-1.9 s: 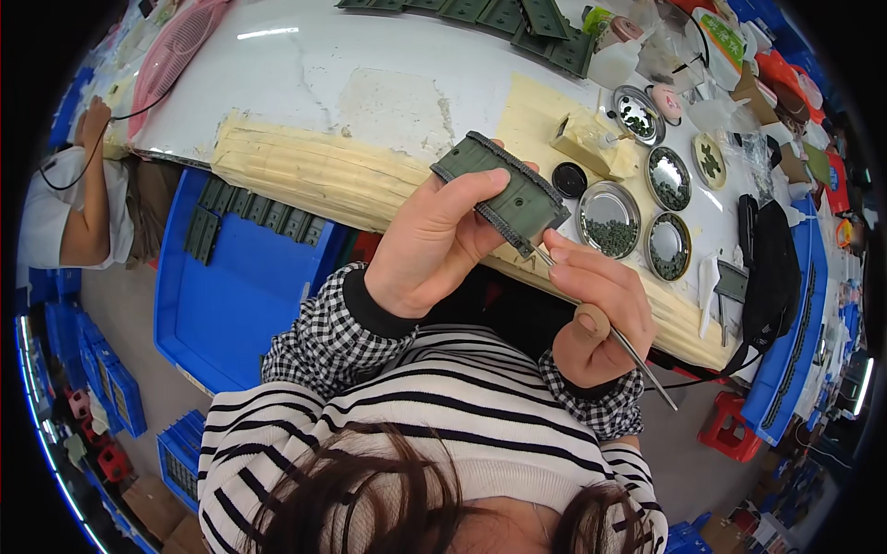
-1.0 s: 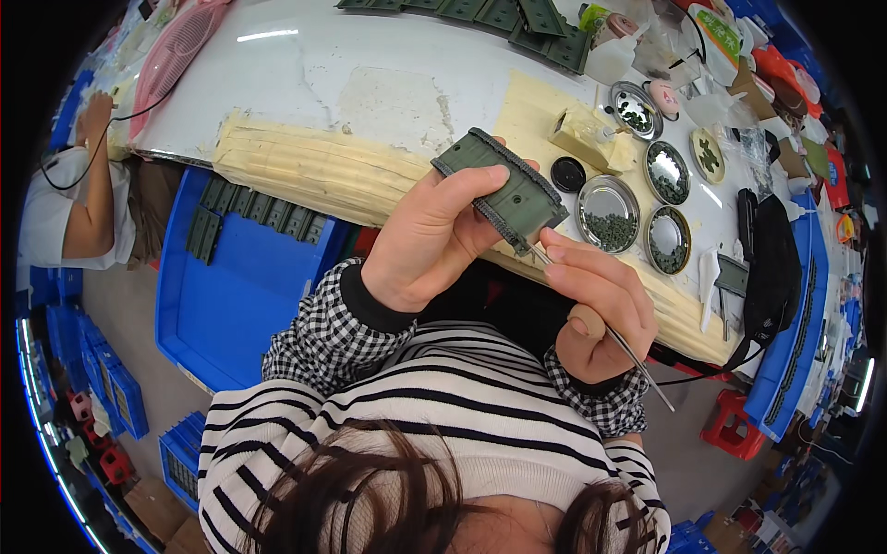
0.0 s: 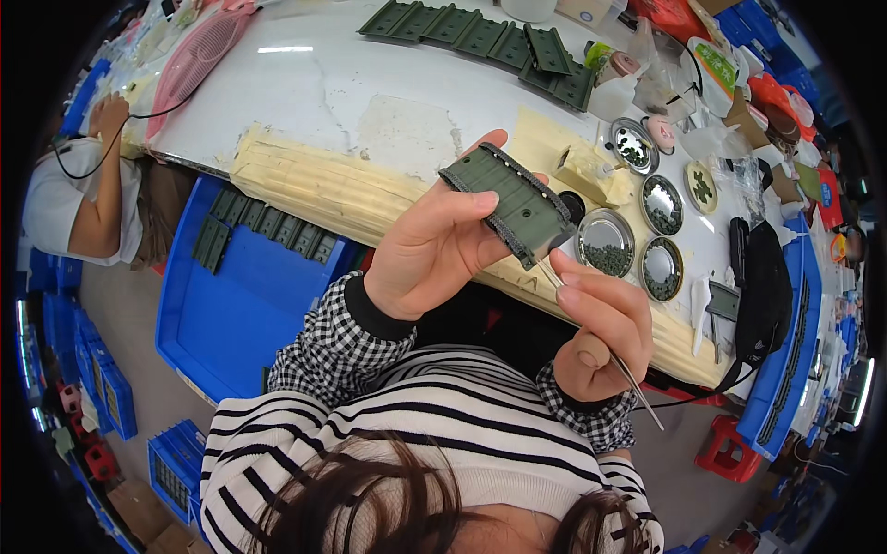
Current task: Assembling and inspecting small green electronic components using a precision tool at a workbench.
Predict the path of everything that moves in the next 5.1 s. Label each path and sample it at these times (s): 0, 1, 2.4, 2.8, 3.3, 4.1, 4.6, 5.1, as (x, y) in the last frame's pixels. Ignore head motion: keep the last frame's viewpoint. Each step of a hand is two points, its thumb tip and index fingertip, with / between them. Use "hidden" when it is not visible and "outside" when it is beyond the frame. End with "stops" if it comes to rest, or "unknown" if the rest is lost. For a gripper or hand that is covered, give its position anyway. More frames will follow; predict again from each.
green toy tank chassis: (507, 202) (506, 207) (500, 162) (548, 271) (518, 361) (503, 274) (506, 254) (518, 271)
metal tweezers: (600, 341) (599, 339) (601, 319) (603, 286) (615, 330) (675, 202) (706, 212) (594, 307)
left hand: (484, 195)/(504, 142) (483, 202)/(500, 145) (441, 141)/(524, 168) (465, 203)/(559, 236) (492, 360)/(538, 338) (504, 279)/(521, 241) (508, 257)/(512, 200) (522, 248)/(536, 265)
right hand: (540, 342)/(557, 294) (545, 329)/(554, 292) (565, 307)/(571, 268) (543, 271)/(563, 231) (576, 366)/(561, 279) (665, 199)/(669, 195) (682, 204)/(691, 201) (548, 267)/(553, 250)

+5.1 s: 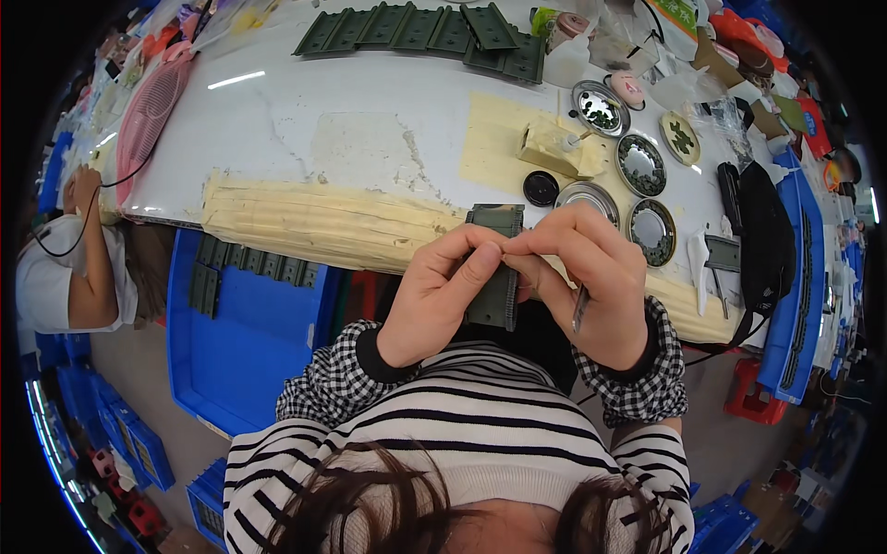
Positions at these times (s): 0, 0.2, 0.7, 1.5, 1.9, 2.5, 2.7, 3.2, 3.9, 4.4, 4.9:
green toy tank chassis: (493, 269) (492, 270) (494, 260) (496, 259) (492, 255) (495, 269) (498, 272) (494, 275) (501, 273) (502, 285) (491, 271)
metal tweezers: (579, 294) (589, 292) (597, 283) (563, 308) (689, 259) (676, 246) (676, 240) (672, 232) (688, 268) (574, 330) (573, 338)
left hand: (493, 245)/(512, 258) (493, 251)/(509, 264) (503, 262)/(479, 178) (505, 269)/(493, 198) (501, 258)/(495, 190) (506, 270)/(501, 210) (509, 274)/(506, 214) (505, 273)/(487, 196) (513, 280)/(529, 265) (491, 253)/(514, 271) (502, 265)/(514, 258)
right hand: (524, 259)/(524, 242) (524, 272)/(527, 251) (555, 234)/(559, 215) (546, 257)/(540, 224) (665, 237)/(668, 221) (654, 249)/(660, 237) (657, 237)/(661, 229) (658, 230)/(663, 222) (653, 247)/(661, 243) (513, 288)/(521, 257) (530, 277)/(544, 262)

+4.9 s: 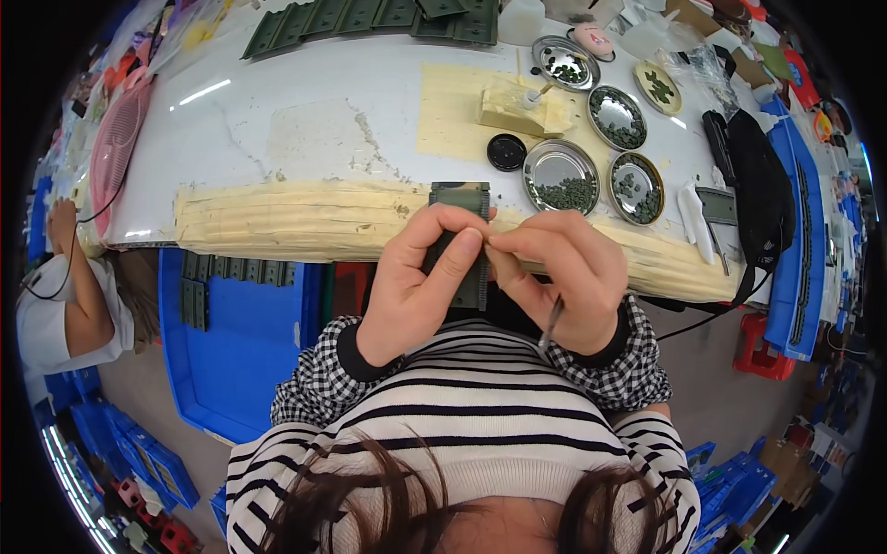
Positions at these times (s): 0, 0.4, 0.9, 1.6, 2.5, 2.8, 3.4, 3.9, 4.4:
green toy tank chassis: (459, 247) (473, 248) (482, 249) (490, 234) (458, 227) (460, 236) (449, 203) (446, 212) (442, 217)
metal tweezers: (554, 312) (560, 283) (572, 280) (596, 281) (621, 165) (618, 174) (590, 123) (591, 185) (614, 168)
thin glue applicator stick: (545, 90) (545, 90) (545, 90) (545, 90) (534, 126) (523, 144) (543, 91) (501, 157) (526, 133)
left hand: (469, 239)/(484, 230) (483, 263)/(477, 173) (489, 269)/(485, 177) (487, 260)/(490, 165) (439, 176)/(495, 155) (438, 183)/(493, 161) (422, 166)/(462, 133) (473, 225)/(485, 159) (475, 227)/(487, 155)
right hand: (502, 248)/(511, 231) (502, 222)/(509, 205) (510, 220)/(511, 205) (529, 232)/(524, 205) (574, 112)/(555, 111) (568, 124)/(550, 122) (559, 95)/(560, 88) (526, 140)/(522, 133) (560, 112)/(552, 108)

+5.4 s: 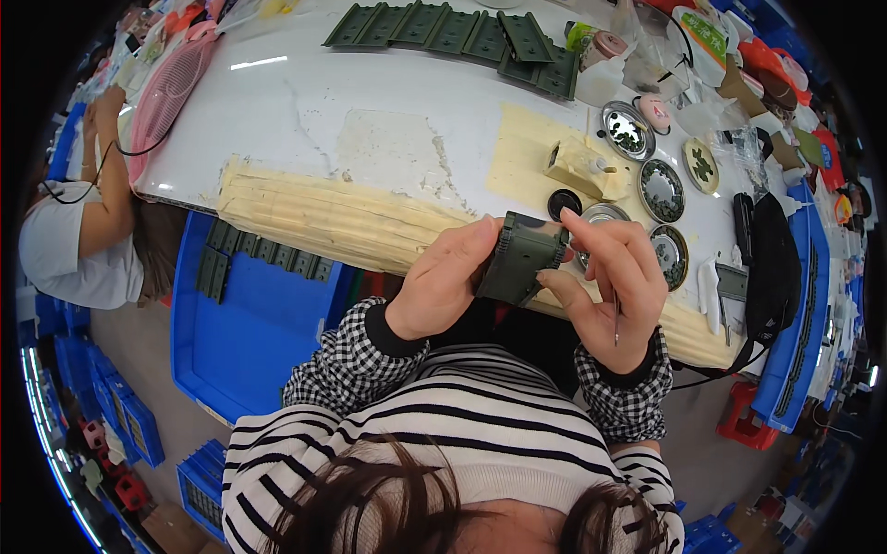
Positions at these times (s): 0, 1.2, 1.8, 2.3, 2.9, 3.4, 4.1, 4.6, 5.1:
green toy tank chassis: (521, 259) (365, 151) (316, 122) stops
green toy tank chassis: (346, 25) (346, 25) (346, 25) (336, 28) (281, 48) (514, 231) (544, 262) stops
metal tweezers: (614, 298) (655, 300) (668, 310) (682, 313) (648, 284) (647, 267) (639, 277) (591, 337) (585, 340)
left hand: (479, 214)/(541, 222) (396, 156)/(375, 117) (336, 60)/(312, 47) (336, 26)/(320, 23) (253, 50)/(282, 36) (512, 228)/(510, 173) (544, 238)/(550, 267) (538, 226)/(544, 255) (537, 231)/(545, 260)
right hand: (545, 279)/(569, 214) (656, 263)/(621, 225) (681, 279)/(629, 241) (745, 333)/(661, 264) (624, 266)/(628, 244) (622, 249)/(615, 244) (607, 262)/(588, 252) (558, 315)/(553, 283) (558, 307)/(551, 280)

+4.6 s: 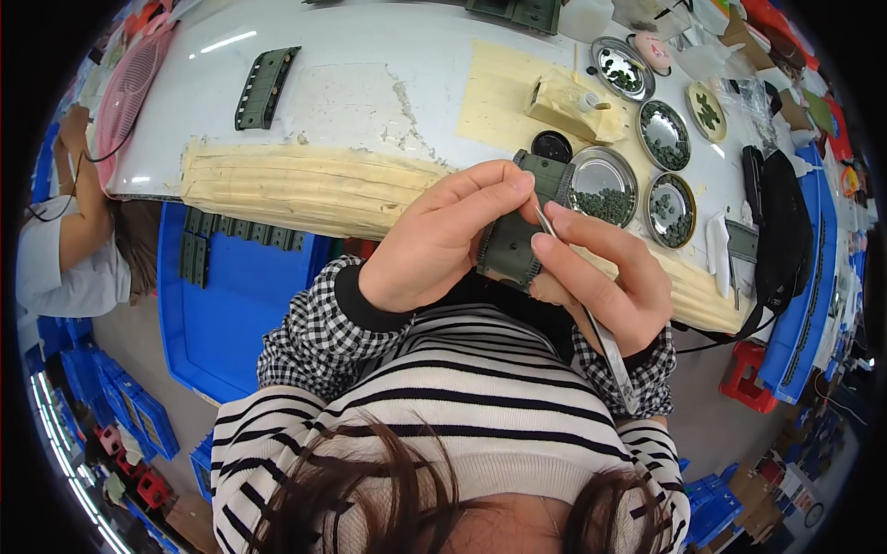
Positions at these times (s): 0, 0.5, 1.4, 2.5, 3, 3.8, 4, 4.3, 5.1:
green toy tank chassis: (524, 222) (521, 220) (459, 194) (466, 187) (468, 188) (478, 194) (484, 194) (488, 199) (497, 211)
metal tweezers: (588, 305) (580, 308) (633, 187) (630, 279) (626, 278) (612, 302) (611, 307) (617, 313) (625, 336)
left hand: (519, 174)/(529, 208) (519, 180)/(529, 214) (475, 186)/(487, 143) (463, 161)/(485, 140) (466, 164)/(488, 142) (475, 168)/(496, 147) (476, 166)/(501, 148) (479, 173)/(508, 153) (490, 175)/(530, 155)
right hand: (548, 278)/(540, 241) (548, 268)/(537, 237) (588, 162)/(581, 153) (618, 278)/(567, 228) (607, 271)/(562, 227) (554, 277)/(557, 244) (550, 288)/(554, 249) (550, 300)/(560, 254) (564, 341)/(572, 280)

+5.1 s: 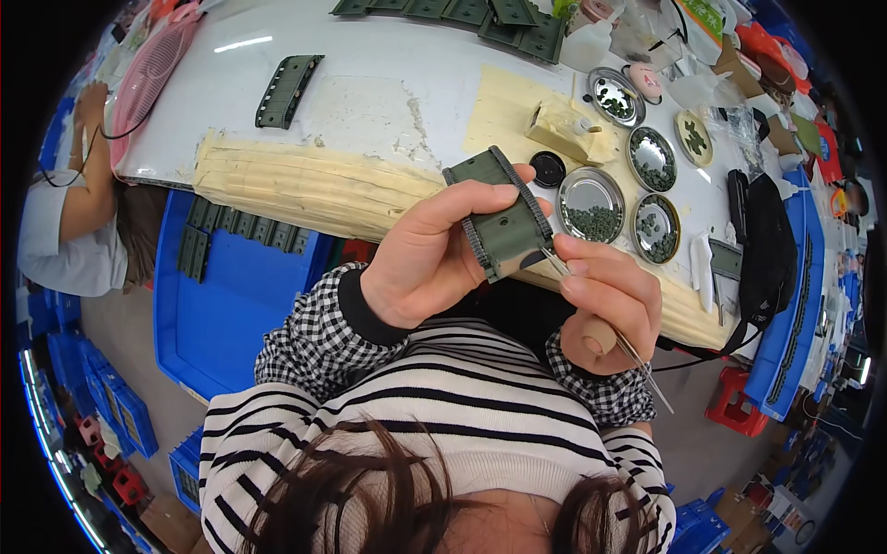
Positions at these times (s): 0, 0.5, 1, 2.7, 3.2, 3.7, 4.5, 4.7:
green toy tank chassis: (498, 213) (497, 202) (486, 195) (449, 206) (435, 209) (430, 211) (481, 131) (482, 115)
metal tweezers: (610, 328) (608, 328) (603, 323) hidden hidden hidden (748, 474) (694, 359)
left hand: (493, 184)/(528, 170) (496, 177)/(525, 165) (487, 169)/(512, 153) (432, 176)/(470, 153) (420, 183)/(454, 155) (413, 185)/(451, 158) (406, 96)/(504, 113) (412, 90)/(509, 116)
right hand: (555, 334)/(562, 277) (542, 338)/(560, 271) (535, 322)/(555, 264) unknown

